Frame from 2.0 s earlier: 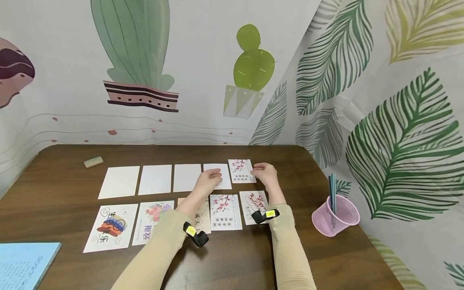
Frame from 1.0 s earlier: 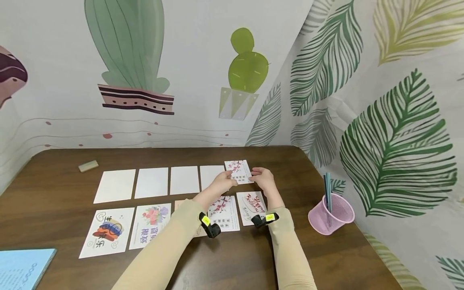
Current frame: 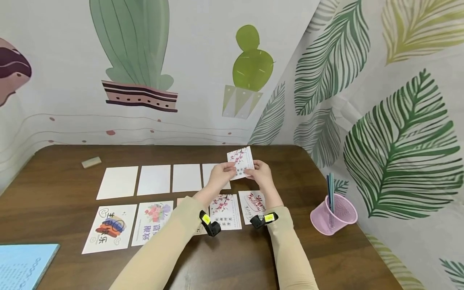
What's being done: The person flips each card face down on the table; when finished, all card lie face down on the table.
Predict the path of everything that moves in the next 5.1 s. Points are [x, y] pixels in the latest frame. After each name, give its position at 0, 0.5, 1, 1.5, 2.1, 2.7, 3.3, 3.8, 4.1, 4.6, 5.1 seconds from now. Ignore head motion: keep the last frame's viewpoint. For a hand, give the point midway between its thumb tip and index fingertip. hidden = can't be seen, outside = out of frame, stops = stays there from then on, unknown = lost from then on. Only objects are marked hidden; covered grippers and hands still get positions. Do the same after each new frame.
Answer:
white card with pink blossom branch: [241, 163] [229, 156] [230, 155] [234, 163] [241, 169] [242, 172] stops
left hand: [237, 167] [235, 156] [229, 157] [226, 164] [228, 168] [231, 169] [232, 170] [231, 170] [220, 172] [165, 178] [111, 186]
right hand: [247, 166] [231, 163] [230, 163] [247, 163] [254, 169] [255, 173] [253, 174] [251, 172] [240, 170] [196, 176] [143, 199]

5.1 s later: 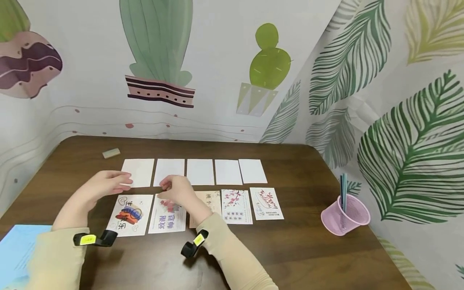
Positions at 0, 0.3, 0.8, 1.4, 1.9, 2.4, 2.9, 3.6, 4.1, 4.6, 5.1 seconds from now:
birthday card with red and blue picture: [130, 215] [130, 215] [128, 215] [127, 214] [128, 210] [126, 202] [124, 192] [129, 191] [129, 192] [130, 189] [126, 199]
left hand: [130, 177] [118, 181] [113, 185] [117, 192] [121, 203] [116, 195] [116, 184] [135, 182] [133, 178] [111, 180] [111, 192]
right hand: [160, 191] [143, 199] [139, 208] [139, 207] [141, 202] [140, 192] [127, 191] [128, 185] [138, 186] [143, 188] [143, 194]

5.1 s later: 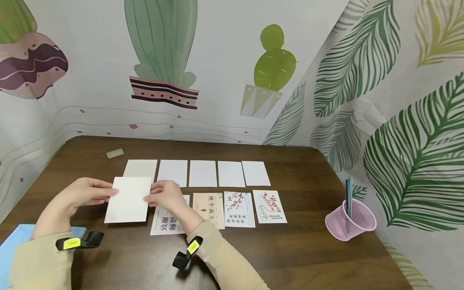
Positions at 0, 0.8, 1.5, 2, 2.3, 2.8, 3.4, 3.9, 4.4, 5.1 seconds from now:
birthday card with red and blue picture: [128, 200] [130, 209] stops
card with flowers and purple lettering: [169, 217] [169, 217] [169, 217] [169, 217] [169, 217] [170, 214] [169, 213] [169, 214] [169, 213] [169, 205]
left hand: [114, 192] [118, 203] [117, 200] [140, 189] [151, 188] [164, 193] [165, 192] [166, 193] [166, 192] [166, 189]
right hand: [146, 195] [149, 203] [148, 202] [167, 192] [173, 196] [178, 203] [177, 204] [177, 206] [178, 206] [176, 193]

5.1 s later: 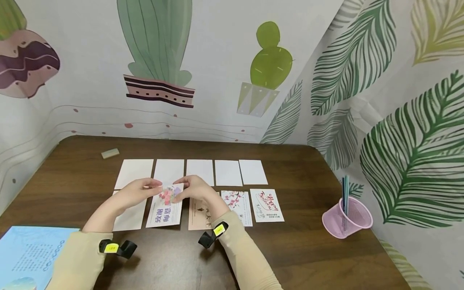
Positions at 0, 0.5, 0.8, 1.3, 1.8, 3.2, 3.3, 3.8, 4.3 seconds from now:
card with flowers and purple lettering: [165, 205] [166, 198] [166, 187] [166, 183] [161, 179] [166, 205] stops
left hand: [162, 188] [159, 181] [162, 179] [173, 181] [154, 176] [151, 200] stops
right hand: [172, 193] [175, 188] [173, 180] [166, 174] [170, 173] [181, 196] stops

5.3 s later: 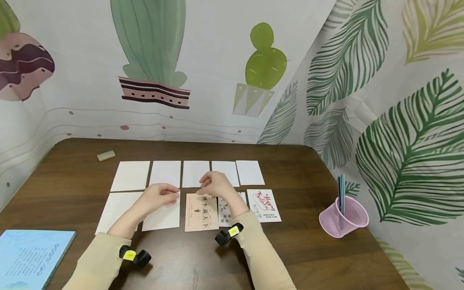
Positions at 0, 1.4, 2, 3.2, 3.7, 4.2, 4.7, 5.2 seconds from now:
beige card with calligraphy: [202, 212] [201, 212] [201, 213] [198, 206] [201, 193] [196, 183] [193, 173] [196, 174]
left hand: [179, 194] [193, 201] [194, 198] [189, 189] [192, 189] [187, 183] [188, 173] [198, 177]
right hand: [199, 189] [205, 199] [205, 200] [203, 194] [209, 184] [213, 174] [195, 173] [196, 172]

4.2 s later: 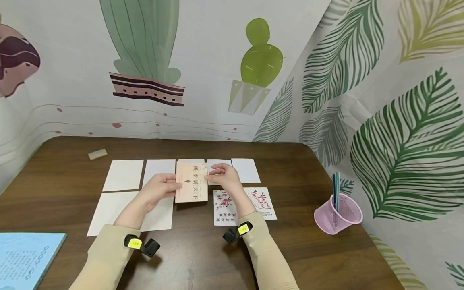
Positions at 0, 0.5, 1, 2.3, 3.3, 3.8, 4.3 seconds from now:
beige card with calligraphy: [191, 182] [188, 171] [191, 173] [195, 188] [192, 205] stops
left hand: [182, 182] [183, 172] [193, 176] [180, 178] [178, 197] stops
right hand: [208, 173] [190, 172] [191, 171] [207, 184] [207, 191] stops

